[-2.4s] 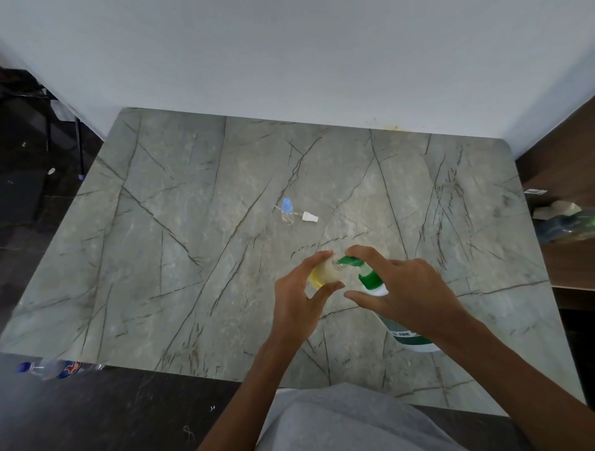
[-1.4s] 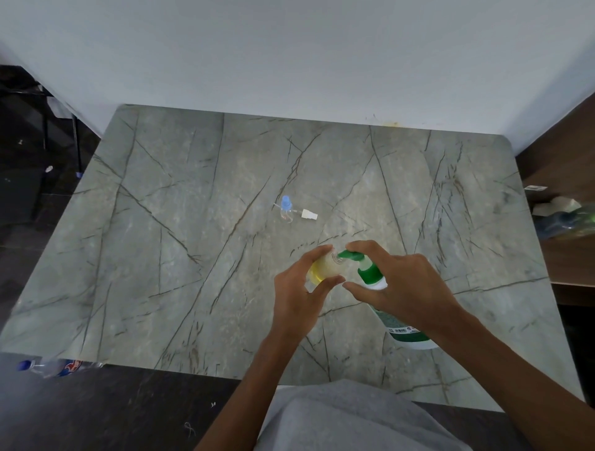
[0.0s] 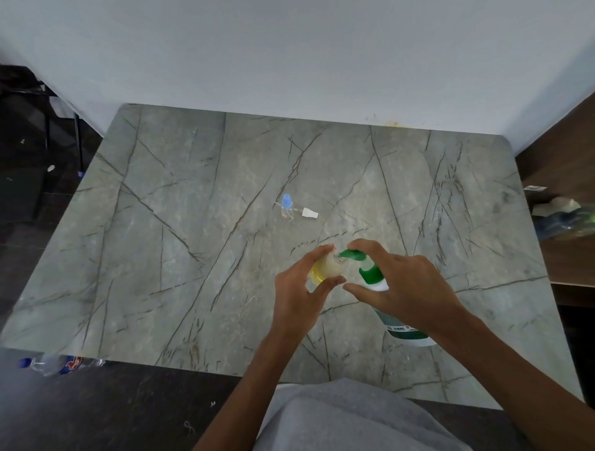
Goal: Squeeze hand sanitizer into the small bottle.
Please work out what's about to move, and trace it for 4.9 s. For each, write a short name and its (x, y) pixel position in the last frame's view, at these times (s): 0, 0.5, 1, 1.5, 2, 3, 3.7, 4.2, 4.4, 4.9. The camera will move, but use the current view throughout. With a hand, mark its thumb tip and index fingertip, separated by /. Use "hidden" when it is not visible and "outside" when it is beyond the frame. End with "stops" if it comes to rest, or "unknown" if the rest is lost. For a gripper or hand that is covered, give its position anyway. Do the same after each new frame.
right hand: (345, 288)/(353, 242) (345, 286)/(354, 247) (347, 289)/(352, 244) (344, 291)/(352, 245) (345, 286)/(355, 249) (346, 293)/(355, 251) (347, 289)/(355, 251) (343, 302)/(349, 241) (345, 291)/(352, 246) (344, 293)/(355, 242)

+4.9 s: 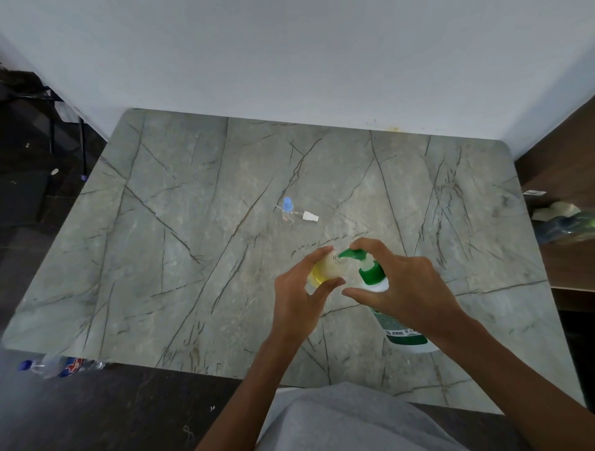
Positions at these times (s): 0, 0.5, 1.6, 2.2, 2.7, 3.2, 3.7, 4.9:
right hand: (344, 294)/(354, 244) (345, 295)/(357, 255) (342, 294)/(351, 245) (345, 295)/(351, 251) (344, 290)/(347, 247) (340, 292)/(344, 243) (342, 292)/(348, 254) (343, 294)/(344, 249)

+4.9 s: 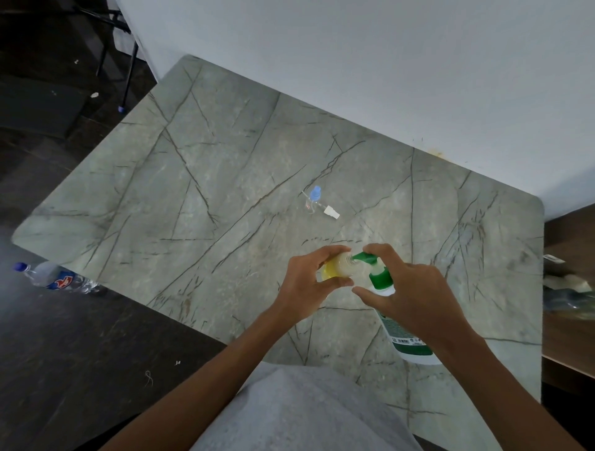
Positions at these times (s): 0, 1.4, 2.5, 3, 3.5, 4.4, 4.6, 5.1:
right hand: (352, 292)/(366, 250) (350, 287)/(368, 246) (353, 286)/(369, 247) (352, 283)/(368, 244) stops

